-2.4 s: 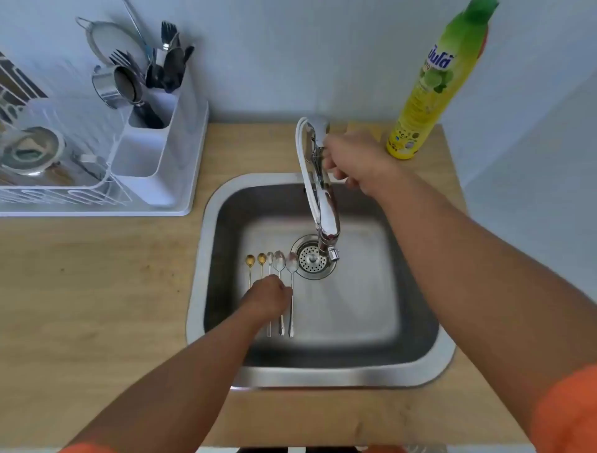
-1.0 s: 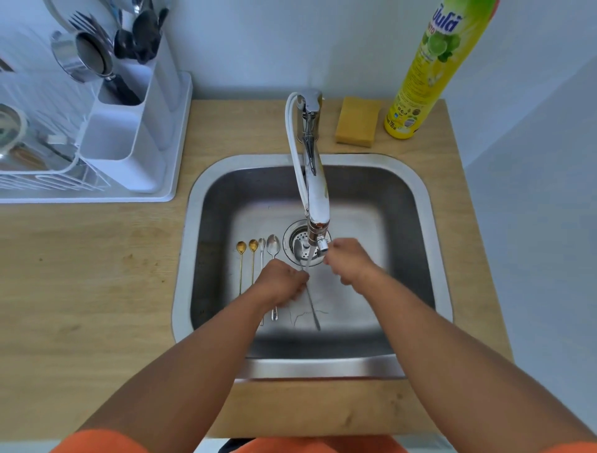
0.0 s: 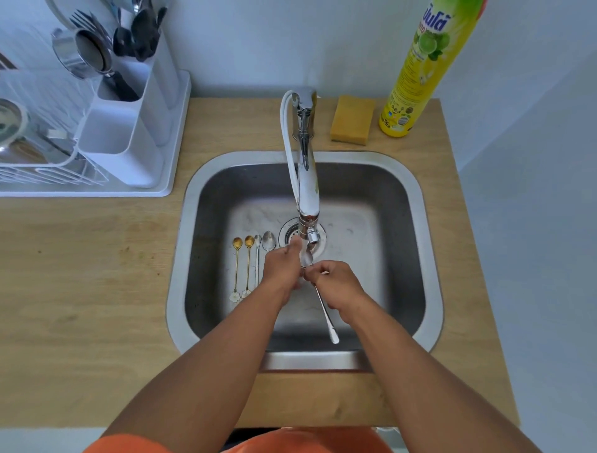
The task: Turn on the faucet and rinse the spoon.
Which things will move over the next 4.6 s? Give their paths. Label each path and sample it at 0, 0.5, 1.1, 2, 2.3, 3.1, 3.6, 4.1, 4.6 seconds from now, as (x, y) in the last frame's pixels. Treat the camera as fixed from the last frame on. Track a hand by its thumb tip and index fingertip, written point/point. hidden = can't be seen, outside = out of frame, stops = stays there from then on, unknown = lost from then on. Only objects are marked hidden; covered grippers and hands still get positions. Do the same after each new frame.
long silver spoon: (318, 292) (322, 296) (324, 292) (316, 293) (320, 291) (299, 265) (307, 261) (324, 285) (314, 286)
left hand: (294, 239)/(307, 254) (316, 247)/(312, 257) (310, 253)/(316, 257) (302, 256)/(318, 258) (302, 245)/(322, 251) (297, 237)/(313, 246) (293, 236)/(298, 243) (311, 247)/(312, 238) (293, 240)/(305, 248)
right hand: (309, 268)/(305, 277) (312, 268)/(307, 276) (315, 263)/(308, 273) (308, 264)/(297, 269) (312, 263)/(302, 262) (305, 264)/(298, 277) (310, 263)/(299, 273) (312, 254)/(304, 267) (311, 268)/(299, 276)

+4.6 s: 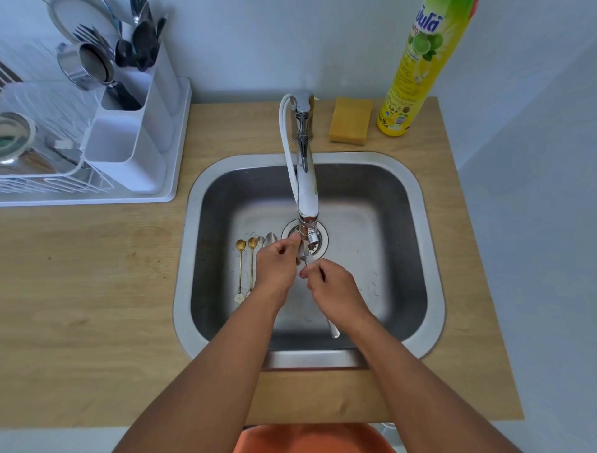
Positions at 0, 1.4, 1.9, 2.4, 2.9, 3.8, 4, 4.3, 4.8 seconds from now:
long silver spoon: (316, 285) (297, 285) (298, 285) (304, 286) (306, 292) (318, 303) (322, 309) (325, 313) (343, 290)
left hand: (294, 240)/(306, 248) (298, 255)/(306, 269) (291, 268)/(302, 280) (293, 277)/(302, 293) (305, 255)/(313, 270) (295, 266)/(303, 280) (305, 248)/(312, 259) (301, 249)/(304, 259) (290, 258)/(292, 265)
right hand: (313, 267)/(301, 276) (301, 245)/(302, 251) (304, 253)/(304, 258) (306, 243)/(306, 250) (304, 253)/(300, 256) (311, 256)/(306, 269) (310, 259)/(306, 274) (308, 269)/(302, 282) (333, 265)/(326, 273)

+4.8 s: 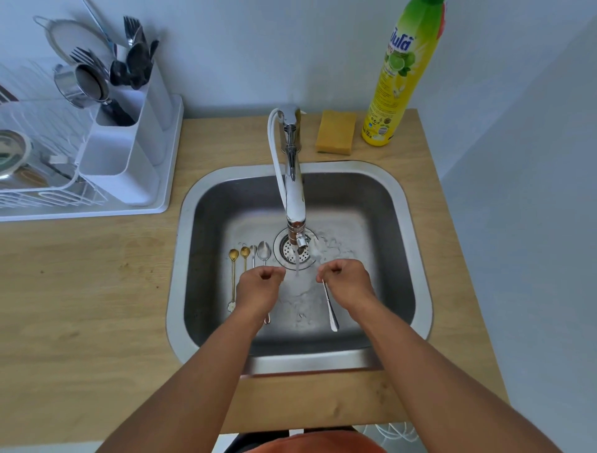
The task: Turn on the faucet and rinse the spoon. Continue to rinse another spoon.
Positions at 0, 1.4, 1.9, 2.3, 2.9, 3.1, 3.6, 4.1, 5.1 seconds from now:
long silver spoon: (325, 285) (326, 277) (329, 254) stops
long silver spoon: (264, 260) (265, 280) (292, 292) (301, 295) (314, 301) (319, 299) (319, 298) (315, 303) (309, 312)
left hand: (282, 266)/(283, 272) (267, 282)/(260, 290) (288, 282)/(287, 297) (296, 289)/(297, 298) (295, 246)/(296, 266) (288, 251)/(297, 266) (294, 240)/(299, 249) (299, 249)/(299, 259) (298, 243)/(302, 257)
right hand: (323, 271)/(317, 279) (324, 257)/(332, 265) (291, 263)/(293, 272) (292, 272)/(294, 275) (302, 276)/(302, 285) (306, 274)/(303, 281) (303, 267)/(303, 276) (298, 271)/(300, 283) (298, 271)/(297, 284)

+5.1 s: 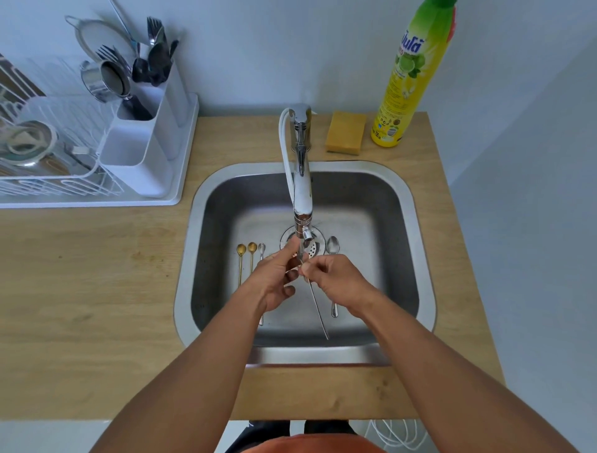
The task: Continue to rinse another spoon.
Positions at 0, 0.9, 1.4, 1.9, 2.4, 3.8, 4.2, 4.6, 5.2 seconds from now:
long silver spoon: (312, 290) (313, 286) (320, 283) (302, 283) (308, 278) (309, 274) (309, 276) (294, 277) (304, 264)
left hand: (304, 238)/(307, 252) (311, 249)/(305, 257) (293, 240)/(297, 248) (292, 229)/(291, 240) (303, 221)/(302, 225) (305, 268)/(298, 272) (303, 286)/(303, 296) (298, 262)/(298, 275) (301, 267)/(301, 278)
right hand: (303, 266)/(302, 278) (307, 264)/(302, 274) (309, 260)/(307, 270) (298, 271)/(298, 276) (306, 263)/(305, 271) (306, 268)/(310, 277) (317, 258)/(316, 267) (297, 251)/(296, 254) (315, 241)/(314, 245)

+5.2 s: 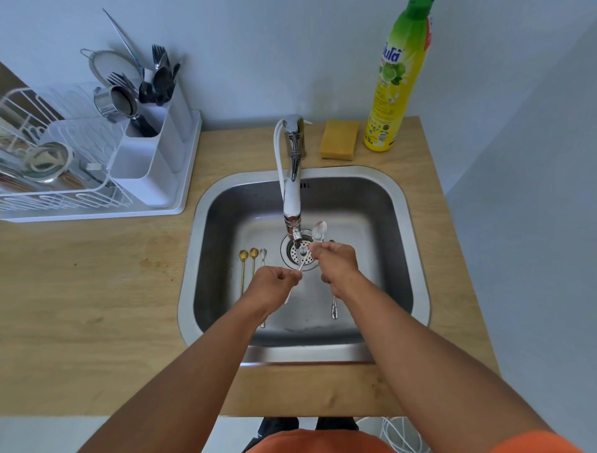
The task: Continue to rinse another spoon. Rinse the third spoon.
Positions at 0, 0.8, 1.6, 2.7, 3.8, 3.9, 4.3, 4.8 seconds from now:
long silver spoon: (301, 266) (299, 272) (302, 266) (297, 268) (340, 268) (339, 269) (336, 269) (333, 271)
slim small-bowled silver spoon: (263, 259) (263, 259) (263, 259) (263, 259) (261, 274) stops
left hand: (298, 269)/(299, 280) (297, 266)/(299, 275) (307, 274)/(305, 281) (289, 289)/(305, 295) (270, 285)/(262, 296) (270, 284)/(262, 293) stops
right hand: (312, 244)/(311, 248) (301, 252)/(299, 255) (305, 256)/(298, 257) (296, 249)/(296, 258) (346, 259)/(346, 265) (345, 261)/(345, 269) (342, 263)/(347, 268) (336, 266)/(343, 269)

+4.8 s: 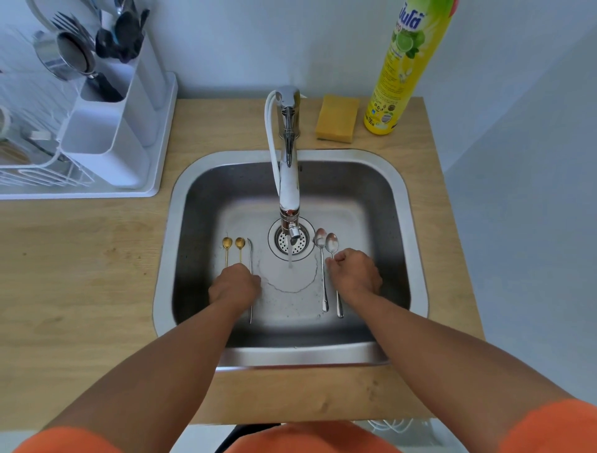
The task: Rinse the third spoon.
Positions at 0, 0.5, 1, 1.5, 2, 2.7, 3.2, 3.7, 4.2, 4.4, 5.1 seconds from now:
long silver spoon: (336, 275) (343, 292) stops
slim small-bowled silver spoon: (252, 279) (256, 271) (272, 274) (289, 283) (307, 281) (317, 290) (328, 292) (323, 287) (319, 290) (320, 293) (318, 296)
left hand: (252, 275)/(247, 286) (252, 268)/(251, 274) (277, 268)/(272, 264) (293, 271)/(289, 271) (289, 247)/(285, 244) (278, 246)/(292, 256) (296, 248)/(291, 255) (293, 250)/(288, 248) (293, 248)/(291, 252) (290, 246)/(289, 253) (285, 251)/(298, 249)
right hand: (329, 257)/(335, 261) (312, 254)/(315, 262) (286, 257)/(286, 261) (286, 258)/(285, 263) (295, 264)/(299, 269) (303, 271)/(304, 276) (310, 275)/(314, 277) (307, 271)/(308, 275) (306, 271)/(309, 275) (305, 270)/(308, 276) (305, 278)/(305, 284)

